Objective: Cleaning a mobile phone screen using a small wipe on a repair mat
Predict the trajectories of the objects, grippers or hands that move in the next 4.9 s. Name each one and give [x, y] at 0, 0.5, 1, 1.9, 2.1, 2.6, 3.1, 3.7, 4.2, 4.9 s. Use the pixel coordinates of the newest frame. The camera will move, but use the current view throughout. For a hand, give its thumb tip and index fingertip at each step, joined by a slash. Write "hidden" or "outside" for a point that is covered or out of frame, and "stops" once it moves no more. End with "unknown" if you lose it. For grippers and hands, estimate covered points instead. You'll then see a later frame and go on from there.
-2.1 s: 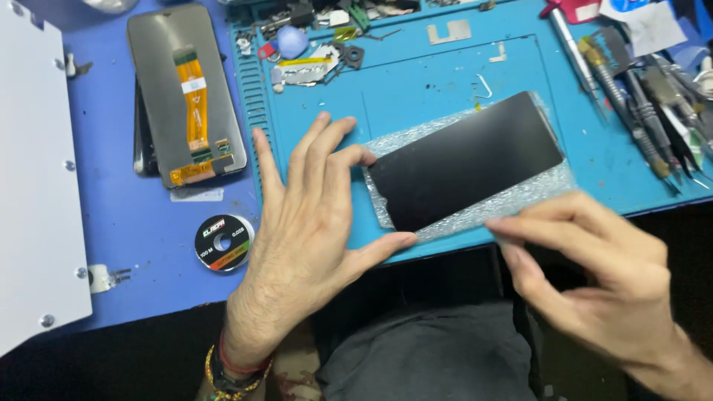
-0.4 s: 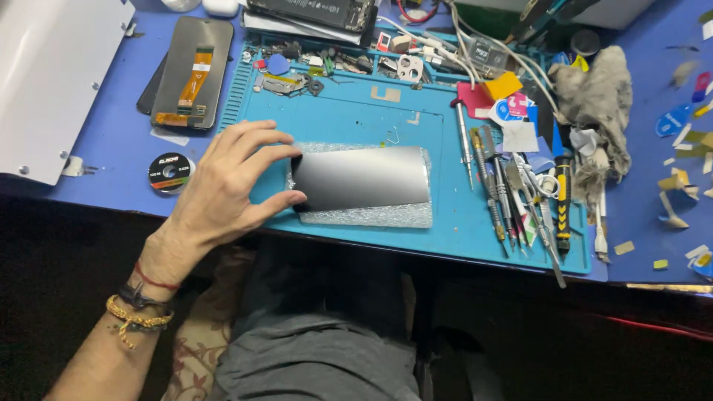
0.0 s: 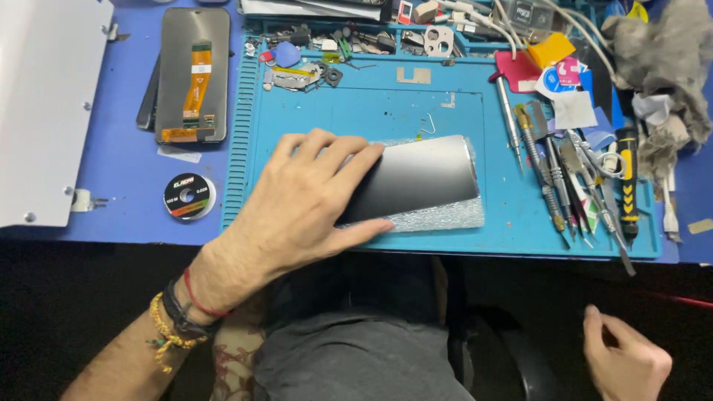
black phone screen: [403, 180] [407, 191] [398, 190] [388, 185] [365, 191] stops
small white wipe: [574, 110] [574, 110] [574, 110] [460, 211] [301, 207] outside outside outside [10, 209] [213, 226]
clear spray bottle: hidden hidden hidden outside outside outside outside [88, 296] outside outside
left hand: [390, 225]/[374, 149] [396, 216]/[379, 142] [387, 216]/[374, 136] [345, 207]/[339, 145] [289, 216]/[285, 201] outside/[5, 183] outside outside outside/[9, 219] [194, 222]/[200, 226]
right hand: [595, 305]/[596, 316] [504, 275]/[491, 252] [591, 170]/[615, 133] [489, 192]/[502, 119] [332, 205]/[301, 161] outside outside outside/[85, 227] outside [191, 260]/[191, 197]

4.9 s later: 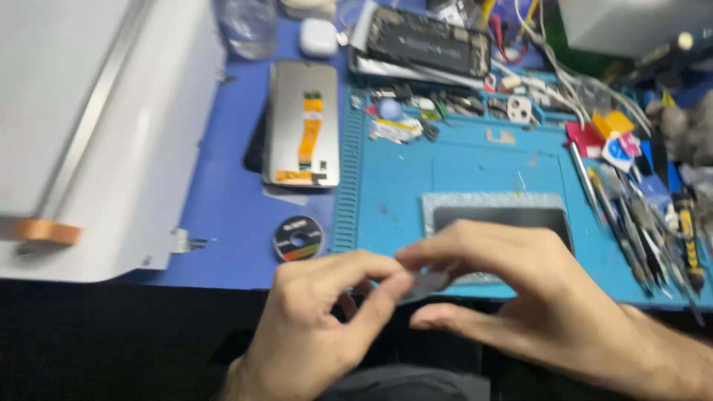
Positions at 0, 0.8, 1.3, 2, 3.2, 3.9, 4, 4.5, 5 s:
black phone screen: [504, 223] [517, 243] [505, 240] [502, 239] [500, 243] [505, 240] stops
small white wipe: [421, 285] [561, 236] [543, 223] [534, 245] [531, 248] [537, 224] [532, 243] [555, 231] [548, 234]
left hand: [405, 281]/[404, 285] [514, 289]/[508, 201] [498, 289]/[489, 198] [495, 287]/[483, 197] [495, 292]/[484, 200] [500, 284]/[487, 199] [500, 283]/[487, 199] [502, 285]/[486, 201] [506, 287]/[486, 206]
right hand: [419, 321]/[399, 256] [586, 251]/[564, 235] [554, 304]/[529, 246] [550, 277]/[532, 240] [540, 280]/[525, 244] [537, 276]/[519, 239] [546, 275]/[525, 236] [553, 266]/[536, 238] [562, 249]/[544, 232]

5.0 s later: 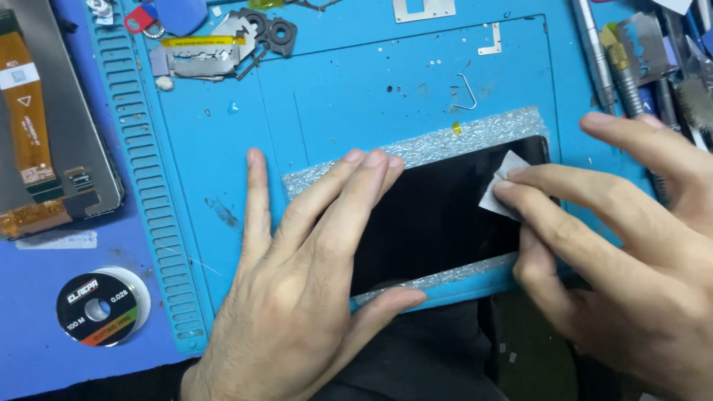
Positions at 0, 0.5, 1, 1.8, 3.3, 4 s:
small white wipe: [507, 185] [498, 159] [505, 177] [499, 170] [467, 190] [515, 160]
left hand: [432, 292]/[377, 168] [430, 289]/[372, 168] [430, 289]/[371, 165] [430, 291]/[369, 167] [430, 289]/[362, 162] [432, 290]/[371, 164]
right hand: [531, 208]/[500, 181] [540, 198]/[491, 171] [544, 204]/[495, 176] [539, 204]/[496, 176] [505, 232]/[467, 179] [524, 233]/[497, 181]

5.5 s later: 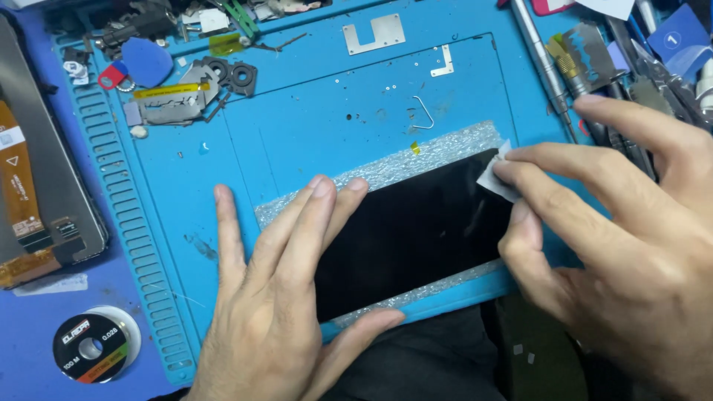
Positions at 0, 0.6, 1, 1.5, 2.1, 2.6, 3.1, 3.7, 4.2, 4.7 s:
black phone screen: [401, 236] [402, 235] [401, 233] [403, 232] [405, 237] [405, 241] [400, 244] [402, 240] [396, 248] [385, 248]
small white wipe: [500, 174] [497, 160] [504, 143] [508, 170] [490, 190] [490, 230] [492, 217] [481, 246] [466, 184] [407, 260]
left hand: [408, 312]/[328, 194] [398, 290]/[329, 186] [401, 290]/[329, 185] [401, 289]/[329, 187] [404, 292]/[328, 192] [404, 295]/[330, 193] [403, 300]/[328, 193] [403, 293]/[323, 195] [399, 301]/[324, 204] [396, 302]/[307, 202]
right hand: [525, 182]/[497, 166] [531, 187]/[498, 170] [530, 182]/[496, 164] [514, 228]/[482, 197] [493, 255]/[482, 207] [504, 313]/[478, 221] [507, 329]/[467, 253] [494, 312]/[483, 243] [460, 291]/[433, 232] [467, 319]/[422, 260]

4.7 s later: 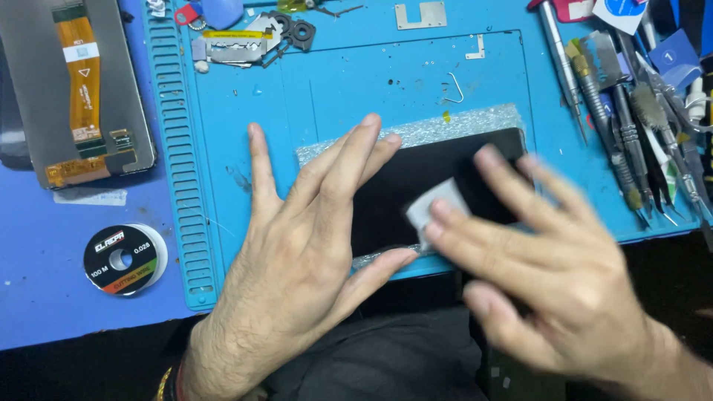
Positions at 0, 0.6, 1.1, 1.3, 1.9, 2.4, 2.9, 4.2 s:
black phone screen: [421, 192] [421, 199] [408, 195] [408, 192] [407, 197] [401, 192] [396, 197] [384, 205]
small white wipe: [436, 211] [432, 195] [414, 200] [404, 217] [414, 170] [377, 224] [409, 142] [363, 179]
left hand: [418, 253]/[369, 132] [409, 248]/[362, 144] [371, 254]/[310, 160] [372, 257]/[310, 151] [371, 257]/[303, 147] [374, 258]/[297, 147] [360, 276]/[295, 141] [362, 281]/[275, 135]
right hand: [485, 265]/[449, 212] [460, 273]/[435, 206] [450, 259]/[425, 190] [448, 262]/[419, 197] [434, 279]/[409, 198] [421, 286]/[397, 205] [417, 258]/[394, 185] [381, 279]/[351, 214]

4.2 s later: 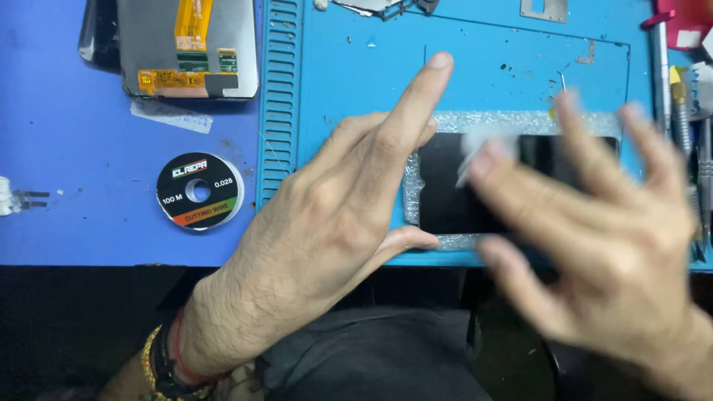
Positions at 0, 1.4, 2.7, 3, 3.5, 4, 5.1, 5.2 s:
black phone screen: [517, 185] [509, 184] [510, 182] [513, 184] [506, 186] [491, 185] [489, 191] [483, 187]
small white wipe: [485, 156] [439, 214] [437, 207] [471, 172] [456, 165] [449, 193] [435, 215] [430, 191]
left hand: [441, 262]/[440, 86] [446, 261]/[439, 93] [451, 270]/[429, 77] [460, 256]/[439, 84] [450, 264]/[437, 91] [438, 190]/[434, 97] [427, 178]/[436, 93] [413, 157]/[433, 96]
right hand: [479, 262]/[462, 190] [477, 299]/[449, 211] [472, 270]/[446, 187] [478, 244]/[453, 169] [461, 255]/[440, 181] [458, 232]/[431, 188] [463, 249]/[426, 195] [455, 250]/[419, 194]

